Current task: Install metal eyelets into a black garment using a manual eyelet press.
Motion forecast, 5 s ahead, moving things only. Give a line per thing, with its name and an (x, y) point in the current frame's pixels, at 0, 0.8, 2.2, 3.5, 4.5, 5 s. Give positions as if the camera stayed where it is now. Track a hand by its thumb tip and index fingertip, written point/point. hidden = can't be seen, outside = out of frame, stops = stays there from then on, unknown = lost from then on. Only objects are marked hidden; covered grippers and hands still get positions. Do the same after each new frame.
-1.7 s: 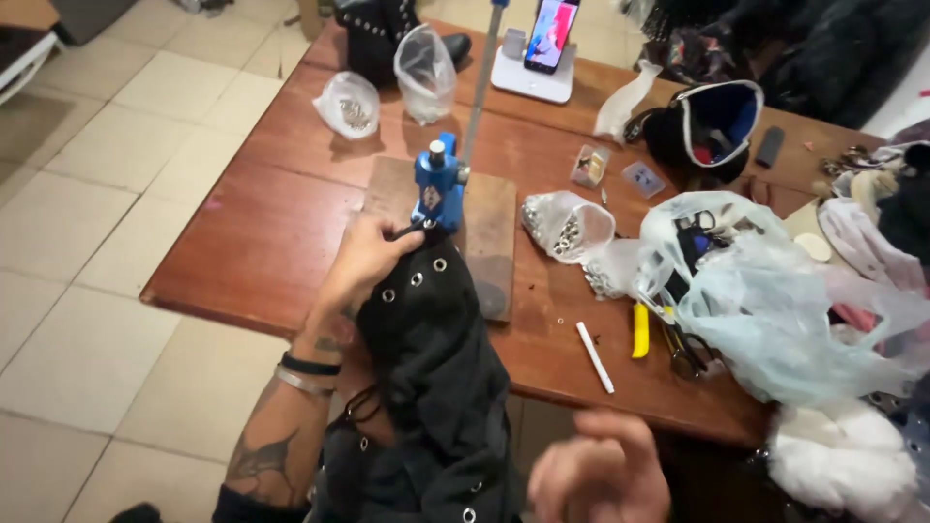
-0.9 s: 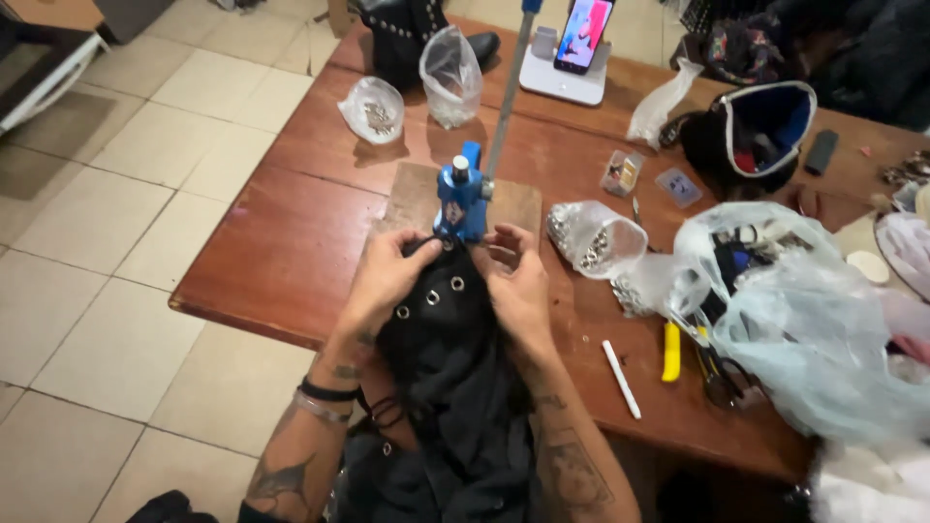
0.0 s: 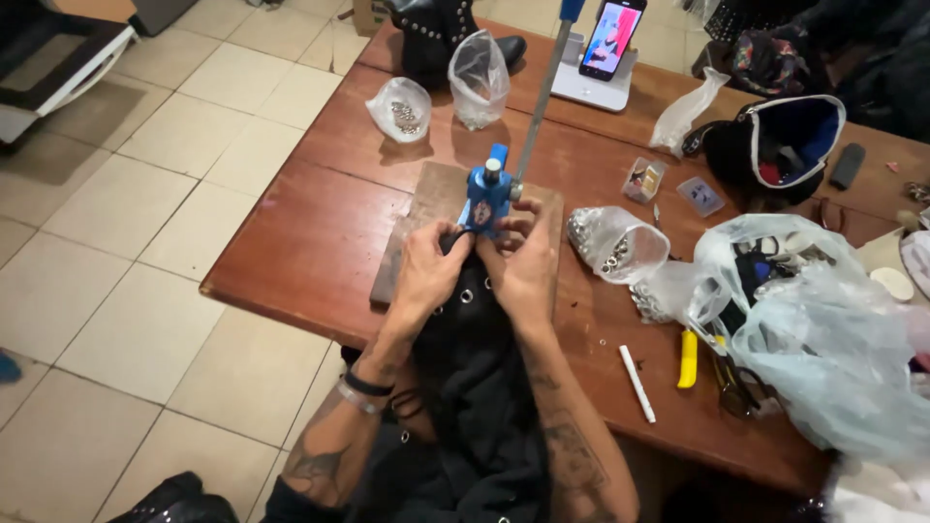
black garment with eyelets: (472, 385) (481, 446) (456, 417) (450, 463) (460, 484) outside
left hand: (469, 235)/(462, 234) (456, 394)/(451, 382) (466, 275)/(453, 242) (454, 402)/(469, 404) (495, 435)/(498, 421) (490, 452)/(478, 423)
right hand: (476, 238)/(513, 204) (652, 389)/(600, 361) (504, 357)/(555, 312) (510, 400)/(573, 391) (643, 436)/(714, 443) (531, 446)/(586, 438)

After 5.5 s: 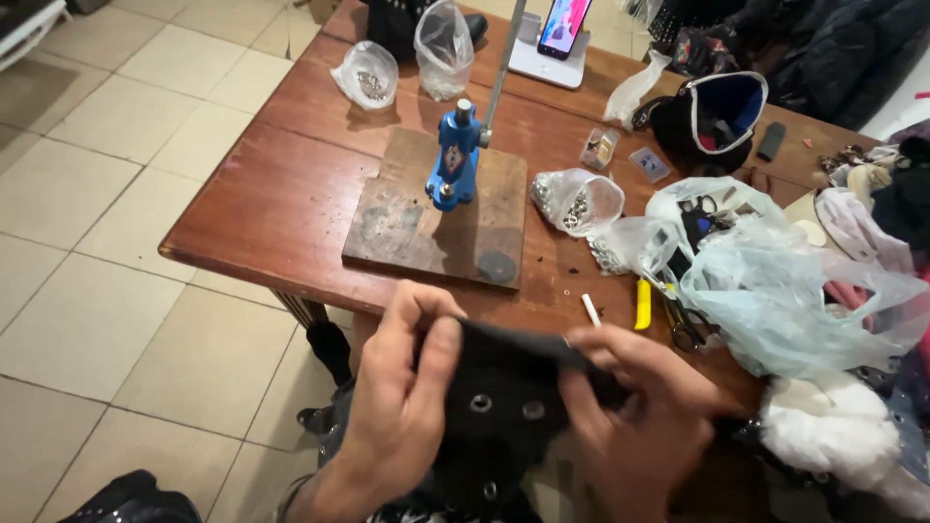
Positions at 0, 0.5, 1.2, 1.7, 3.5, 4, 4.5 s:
black garment with eyelets: (497, 418) (453, 408) (451, 368) (451, 379) (488, 397) (487, 391) (473, 394)
left hand: (458, 325)/(459, 323) (413, 351)/(416, 328) (413, 325)/(417, 302) (440, 313)/(440, 317) (417, 326)/(437, 326) (417, 319)/(440, 320) (400, 324)/(424, 323)
right hand: (568, 359)/(629, 336) (477, 357)/(495, 317) (473, 310)/(483, 290) (473, 318)/(495, 294) unknown

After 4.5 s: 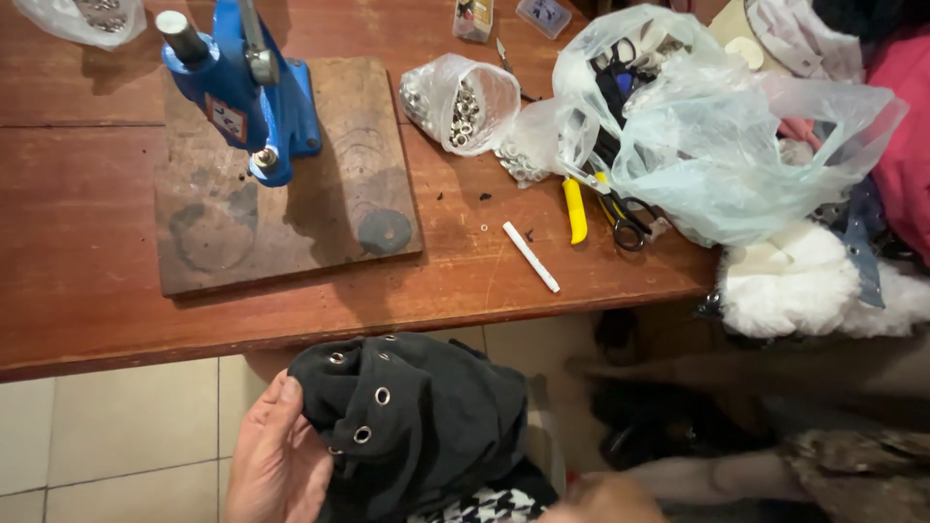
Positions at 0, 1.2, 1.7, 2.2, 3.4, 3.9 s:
black garment with eyelets: (414, 424) (402, 436) (387, 429) (405, 424) (407, 451) (380, 484)
left hand: (292, 379)/(327, 360) (304, 404)/(328, 387) (304, 401)/(324, 385) (301, 403)/(323, 381) (359, 377)/(381, 368) (340, 403)/(363, 396)

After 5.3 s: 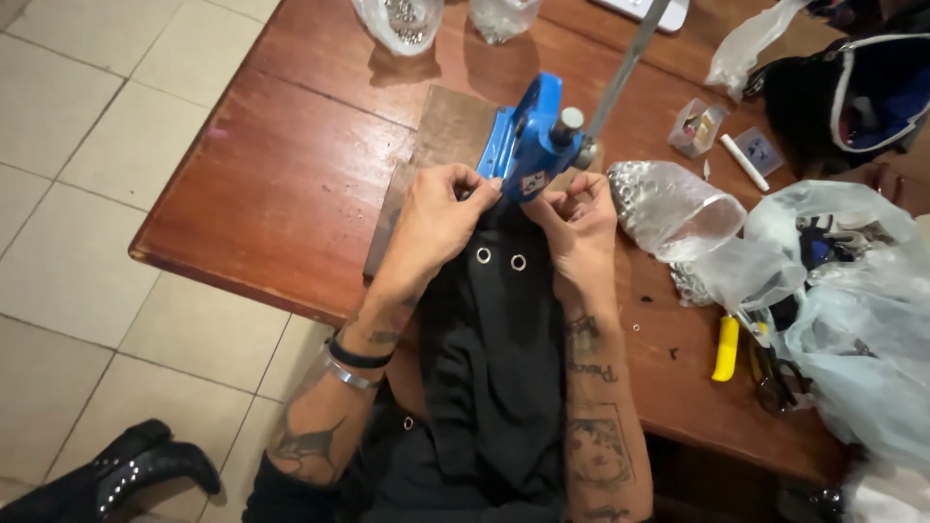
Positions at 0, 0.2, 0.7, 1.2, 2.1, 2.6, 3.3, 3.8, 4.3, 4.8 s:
black garment with eyelets: (491, 363) (489, 370) (487, 368) (489, 369) (485, 374) (517, 386) (499, 375) (499, 379) (509, 379) (494, 391)
left hand: (495, 184)/(484, 193) (495, 185)/(487, 196) (495, 181)/(482, 196) (498, 198)/(499, 174) (506, 224)/(501, 190) (506, 216)/(504, 187) (505, 220)/(498, 189) (507, 218)/(496, 186) (508, 218)/(498, 191) (506, 229)/(496, 196)
right hand: (530, 198)/(571, 189) (529, 198)/(569, 190) (526, 190)/(571, 186) (527, 187)/(567, 182) (540, 211)/(584, 197) (752, 287)/(745, 271) (724, 271)/(711, 247) (718, 251)/(728, 226) (781, 288)/(816, 276) (555, 236)/(599, 217)

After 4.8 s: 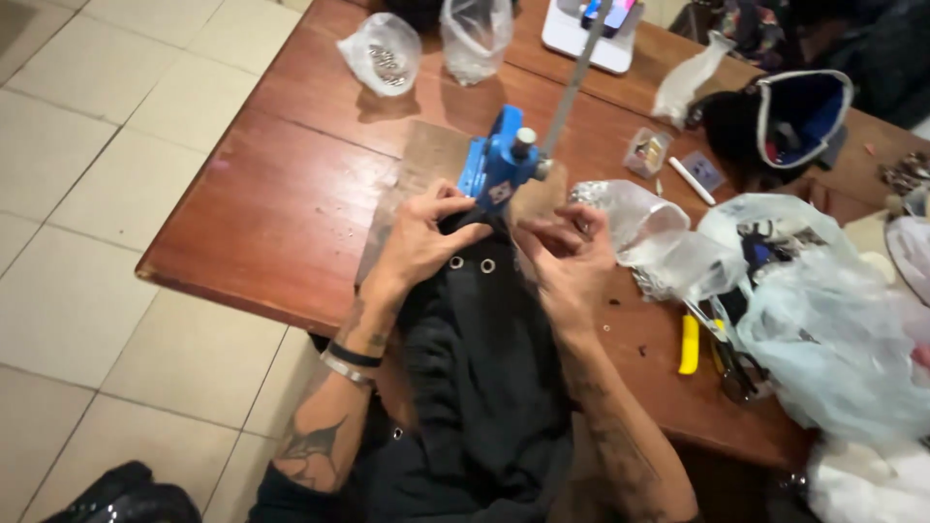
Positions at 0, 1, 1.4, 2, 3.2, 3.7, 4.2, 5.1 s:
black garment with eyelets: (480, 378) (474, 375) (472, 375) (470, 377) (480, 364) (470, 383) (481, 266) (497, 366)
metal press lever with blue grip: (577, 76) (577, 76) (577, 76) (577, 76) hidden (555, 207) (559, 147) (563, 86)
left hand: (484, 230)/(474, 202) (483, 230)/(482, 201) (480, 231)/(480, 200) (476, 231)/(481, 208) outside/(746, 35) (643, 348)/(560, 336) unknown
right hand: (527, 233)/(563, 215) (481, 213)/(515, 180) (482, 217)/(527, 173) (477, 216)/(524, 174) (482, 215)/(529, 182) (485, 225)/(531, 185) (485, 245)/(528, 187) (492, 243)/(535, 190)

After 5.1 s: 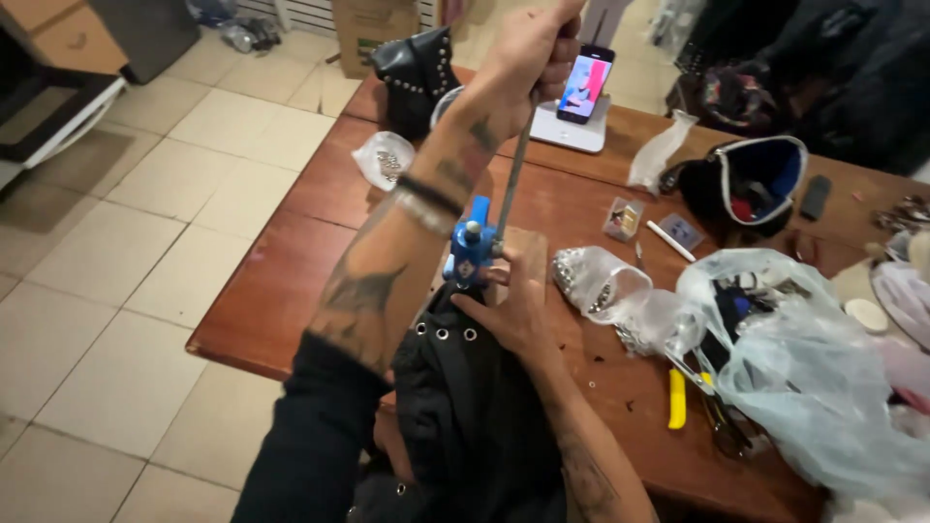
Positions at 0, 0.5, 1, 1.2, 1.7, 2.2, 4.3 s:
black garment with eyelets: (465, 414) (459, 406) (453, 427) (447, 485) outside outside (442, 501)
left hand: outside/(564, 41) (431, 268)/(433, 273) (427, 307)/(431, 312) (416, 394)/(418, 400) (432, 471)/(408, 462) (439, 480)/(413, 473) (342, 441)/(321, 439)
right hand: (457, 299)/(492, 250) (478, 296)/(483, 274) (484, 305)/(496, 286) (481, 373)/(501, 349) (469, 481)/(518, 460) (465, 468)/(497, 503) outside

